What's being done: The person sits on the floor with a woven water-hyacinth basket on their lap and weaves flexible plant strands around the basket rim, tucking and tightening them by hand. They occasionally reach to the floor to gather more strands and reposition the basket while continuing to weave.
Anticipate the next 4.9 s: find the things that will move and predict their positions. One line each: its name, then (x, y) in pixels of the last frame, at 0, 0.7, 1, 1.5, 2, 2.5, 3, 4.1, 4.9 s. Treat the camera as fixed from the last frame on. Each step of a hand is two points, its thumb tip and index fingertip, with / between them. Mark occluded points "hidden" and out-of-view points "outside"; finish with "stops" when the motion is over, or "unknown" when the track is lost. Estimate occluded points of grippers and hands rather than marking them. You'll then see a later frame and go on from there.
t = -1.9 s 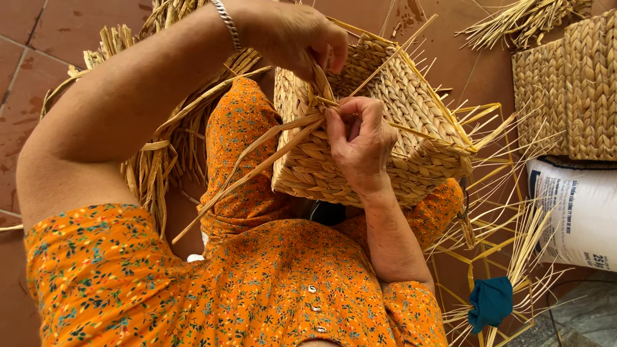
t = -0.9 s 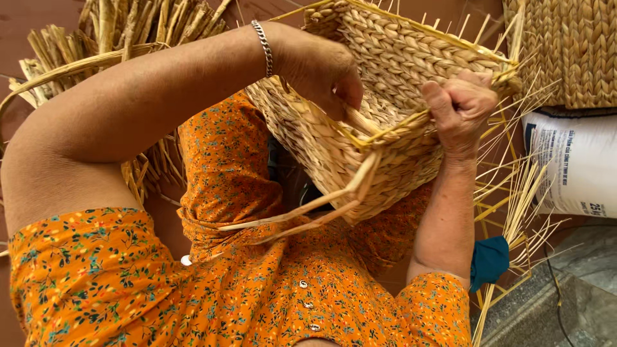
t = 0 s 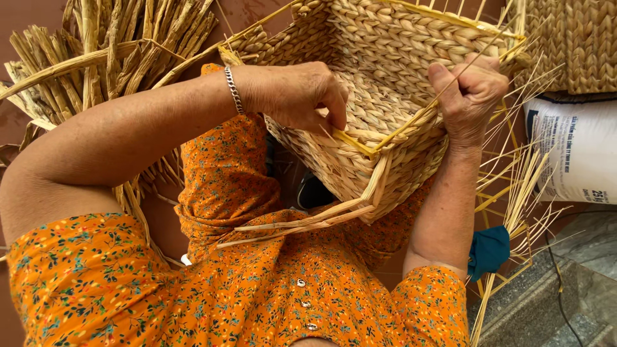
woven water-hyacinth basket: (376, 106) (367, 100) (361, 104) (354, 100) (348, 99) (348, 100) (338, 107) (327, 53) (307, 57)
short weaving strands: (328, 214) (304, 183) (293, 182) (285, 173) (286, 168) (250, 186) (188, 128) outside (381, 34)
left hand: (330, 143)/(337, 133) (311, 90)/(298, 81) (291, 103)/(277, 95) (256, 153)/(240, 150) (262, 170)/(268, 153) (290, 171)/(291, 135) (271, 103)/(283, 92) (213, 0)/outside (375, 103)/(385, 91)
right hand: (439, 64)/(443, 93) (431, 48)/(434, 84) (416, 55)/(421, 92) (411, 56)/(406, 92) (404, 47)/(400, 80) (399, 46)/(404, 83) (319, 137)/(330, 114) (499, 39)/(499, 32) (434, 76)/(439, 73)

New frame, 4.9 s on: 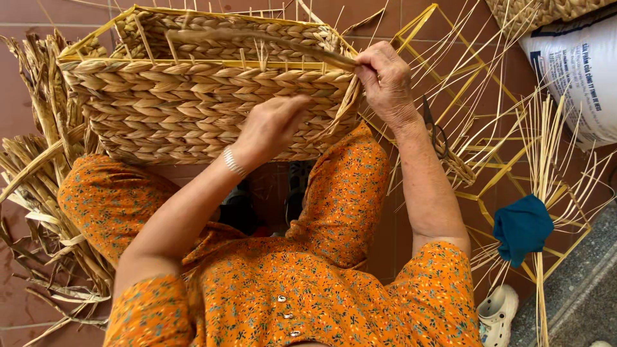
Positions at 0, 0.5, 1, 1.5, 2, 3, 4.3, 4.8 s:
short weaving strands: (280, 43) (335, 62) (302, 76) (269, 93) (305, 69) (302, 121) (301, 65) (298, 78)
left hand: (298, 113)/(303, 99) (342, 91)/(344, 86) (282, 79)/(288, 68) (310, 117)/(340, 100) (323, 75)/(319, 45) (286, 78)/(292, 58) (285, 77)/(289, 61) (289, 70)/(301, 50)
right hand: (354, 66)/(356, 61) (355, 64)/(353, 60) (347, 66)/(352, 69) (340, 55)/(339, 54) (345, 77)/(340, 63) (327, 76)/(330, 72) (319, 74)/(316, 68) (327, 65)/(327, 61)

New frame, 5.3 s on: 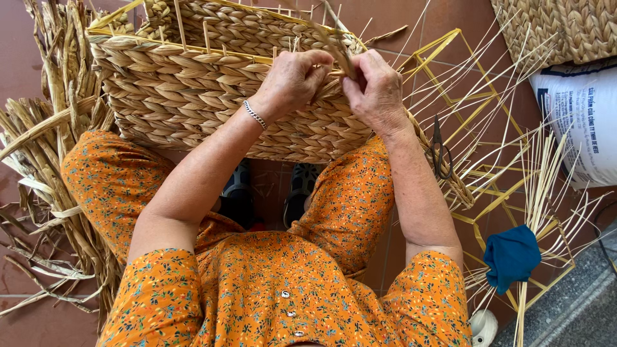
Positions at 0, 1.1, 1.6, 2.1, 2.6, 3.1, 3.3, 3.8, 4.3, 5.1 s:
woven water-hyacinth basket: (231, 82) (234, 84) (234, 84) (232, 85) (232, 87) (240, 88) (239, 89) (252, 96) (259, 81) (269, 83)
tied bundle of dried strands: (50, 198) (50, 198) (50, 198) (50, 198) (50, 198) (50, 198) (50, 198) (50, 198) (16, 229) outside
short weaving strands: (333, 53) (330, 90) (333, 89) (264, 91) (253, 86) (314, 81) (304, 97) (293, 113) (312, 106) (269, 121)
left hand: (325, 73)/(330, 62) (305, 71)/(323, 44) (317, 81)/(317, 68) (304, 93)/(317, 75) (312, 79)/(315, 70) (315, 102)/(321, 90) (285, 103)/(292, 92) unknown
right hand: (345, 76)/(349, 69) (335, 68)/(342, 74) (336, 72)/(341, 75) (332, 62)/(335, 52) (336, 92)/(329, 80) (327, 74)/(328, 72) (325, 75)/(325, 73) (344, 65)/(344, 69) (359, 58)/(364, 55) (343, 55)/(344, 42)

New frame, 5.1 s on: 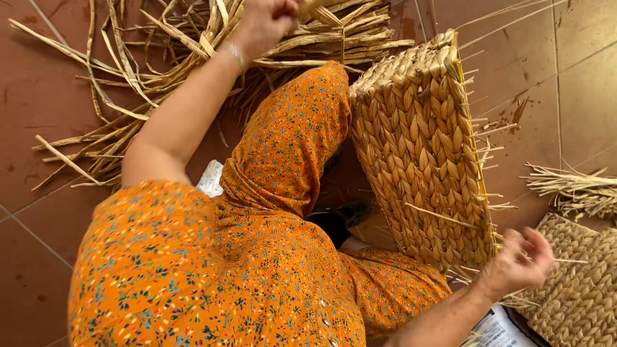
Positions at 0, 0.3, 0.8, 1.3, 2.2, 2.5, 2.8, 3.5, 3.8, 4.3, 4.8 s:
tied bundle of dried strands: (178, 67) (178, 67) (204, 67) (186, 66) (185, 85) (174, 80) (168, 72) (146, 75) (135, 80) (165, 79) (152, 93)
long dried hyacinth strand: (301, 12) (283, 90) (241, 82) (311, 44) (280, 70) (288, 55) (350, 37) hidden hidden hidden hidden
left hand: (305, 14)/(307, 13) (276, 83)/(276, 77) (237, 97)/(195, 28) (199, 62)/(176, 11) (191, 131)/(160, 57) (142, 105)/(130, 64) (103, 74)/(98, 55) (107, 121)/(79, 95) (122, 100)/(78, 65) (206, 73)/(168, 30) (199, 94)/(177, 62)
right hand: (510, 233)/(524, 232) (343, 157)/(359, 137) (266, 90)/(266, 95) (386, 26)/(388, 39) (332, 48)/(348, 61) (341, 34)/(359, 51) (442, 8)/(450, 22) outside (484, 107)/(485, 106) (351, 88)/(350, 87) (251, 48)/(257, 43)

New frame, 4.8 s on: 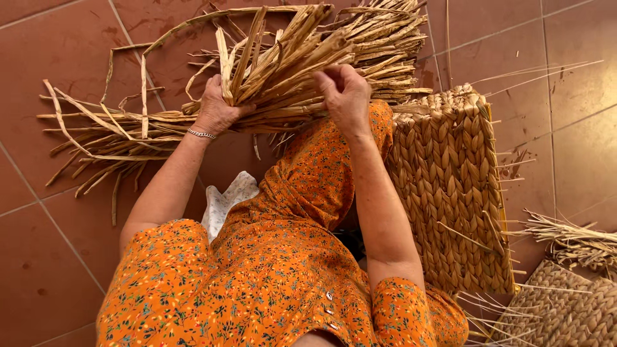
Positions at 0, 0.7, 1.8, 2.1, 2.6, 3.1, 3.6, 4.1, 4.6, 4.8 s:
woven water-hyacinth basket: (451, 191) (451, 191) (449, 182) (448, 179) (449, 179) (444, 180) (447, 178) (451, 181) (447, 181) (444, 177)
tied bundle of dried strands: (222, 101) (219, 99) (322, 125) stops
short weaving strands: (466, 237) (466, 237) (466, 237) (495, 246) (490, 245) (489, 229) (504, 217) (494, 203) (486, 218) (476, 214)
long dried hyacinth strand: hidden hidden (462, 176) (451, 170) (448, 170) (436, 162) (438, 167) (437, 174) (428, 165) (420, 161)
left hand: (262, 106)/(248, 79) (234, 124)/(223, 73) (512, 240)/(519, 238) (496, 246)/(498, 240) (496, 247)/(508, 242) (474, 208)/(472, 205) (485, 218)/(486, 214) (473, 233)/(488, 238) (469, 198)/(474, 197) (452, 200)/(441, 197)
right hand: (321, 73)/(325, 70) outside (499, 247)/(509, 253) (493, 252)/(499, 254) (500, 241)/(505, 248) (503, 245)/(508, 242) (504, 247)/(512, 245) (497, 232)/(506, 234) (501, 229)/(502, 235) (499, 229)/(501, 236)

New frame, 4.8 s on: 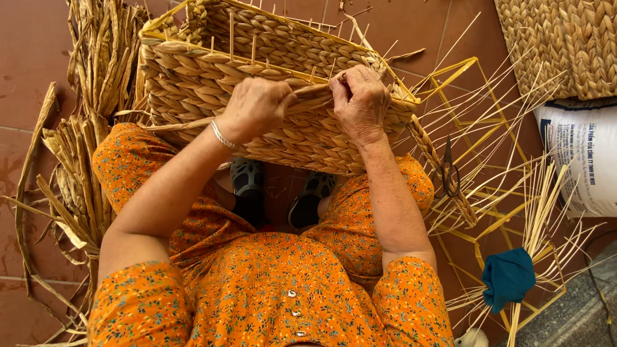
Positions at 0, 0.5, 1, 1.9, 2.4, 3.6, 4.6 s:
short weaving strands: (308, 90) (292, 78) (281, 87) (291, 115) (295, 105) (308, 72) (307, 76)
long dried hyacinth strand: (207, 121) (209, 119) (220, 72) (200, 92) (197, 104) (207, 120) (240, 110)
left hand: (287, 101)/(279, 109) (271, 109)/(280, 98) (299, 102)/(307, 93) (273, 76)/(276, 63) (260, 89)/(256, 84) (297, 100)/(305, 86) (302, 78)/(315, 77)
right hand: (333, 79)/(341, 82) (323, 77)/(318, 72) (325, 83)/(325, 73) (312, 94)/(318, 86) (313, 73)/(321, 73) (317, 98)/(313, 80) (301, 95)/(303, 74)

